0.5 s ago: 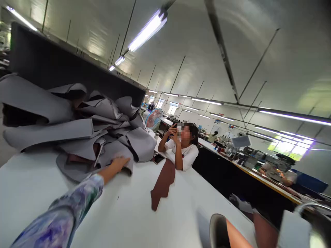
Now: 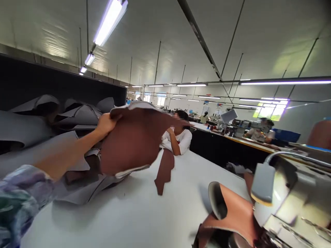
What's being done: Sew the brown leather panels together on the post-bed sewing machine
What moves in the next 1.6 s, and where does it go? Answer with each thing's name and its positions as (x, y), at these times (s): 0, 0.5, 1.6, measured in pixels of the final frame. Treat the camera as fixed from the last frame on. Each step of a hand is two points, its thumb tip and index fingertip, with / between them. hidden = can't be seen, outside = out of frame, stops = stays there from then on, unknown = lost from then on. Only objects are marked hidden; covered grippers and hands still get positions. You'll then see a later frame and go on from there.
brown leather panel with grey backing: hidden outside (205, 243)

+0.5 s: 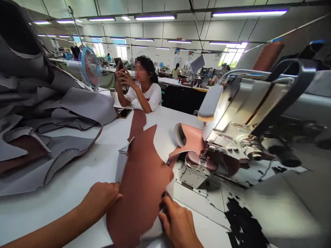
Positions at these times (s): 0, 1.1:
brown leather panel with grey backing: (142, 183) (162, 169)
left hand: (119, 191)/(114, 197) (202, 167)/(202, 172)
right hand: (166, 214)/(161, 203) (203, 187)/(195, 182)

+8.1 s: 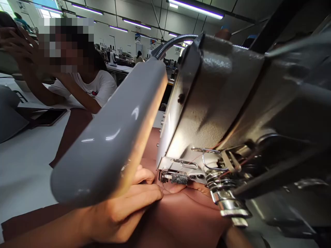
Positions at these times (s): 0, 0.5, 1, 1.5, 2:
brown leather panel with grey backing: (163, 214) (163, 212) (148, 193) (144, 184) (147, 178)
left hand: (145, 197)/(164, 198) (146, 199)/(160, 200) (168, 243)/(169, 202) (160, 222)/(165, 205) (156, 206)/(166, 195)

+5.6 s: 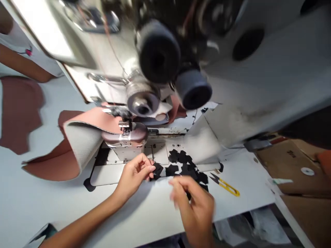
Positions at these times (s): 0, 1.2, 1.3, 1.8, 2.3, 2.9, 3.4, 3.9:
brown leather panel with grey backing: (75, 143) (63, 136) (63, 135) (60, 135) (62, 132) (64, 130) (62, 129) (63, 122)
small black reinforcement patch: (156, 169) (105, 134) (106, 134) (110, 132) (113, 132) (113, 130) (111, 130) hidden
small black reinforcement patch: hidden (161, 163) (160, 162) (161, 162) (162, 160) (164, 158) (164, 156) (116, 136)
left hand: (155, 165)/(148, 170) (103, 146)/(114, 144) (102, 148)/(115, 144) (99, 146)/(115, 140) (100, 143)/(113, 137) (98, 146)/(116, 139) (98, 146)/(114, 141) (103, 138)/(104, 133)
right hand: (176, 186)/(170, 186) (159, 160)/(156, 161) (159, 160)/(156, 160) (160, 161)/(158, 161) (162, 159)/(160, 158) (165, 156)/(164, 156) (164, 154)/(167, 152) (125, 144)/(117, 144)

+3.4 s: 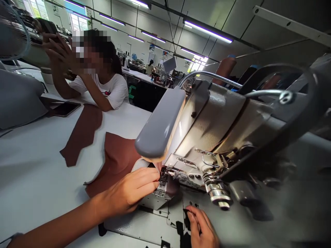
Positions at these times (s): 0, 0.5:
small black reinforcement patch: (188, 216) (163, 184)
left hand: (148, 189)/(161, 188) (155, 183)/(152, 176)
right hand: (190, 215)/(189, 210) (169, 195)/(165, 194)

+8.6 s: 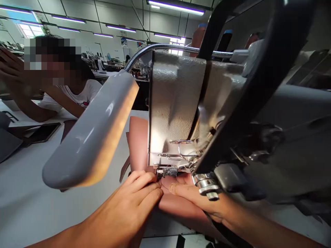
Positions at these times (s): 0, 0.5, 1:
brown leather panel with grey backing: (158, 189) (158, 195) (152, 183)
left hand: (144, 211)/(165, 202) (139, 212)/(168, 203) (153, 222)/(162, 201)

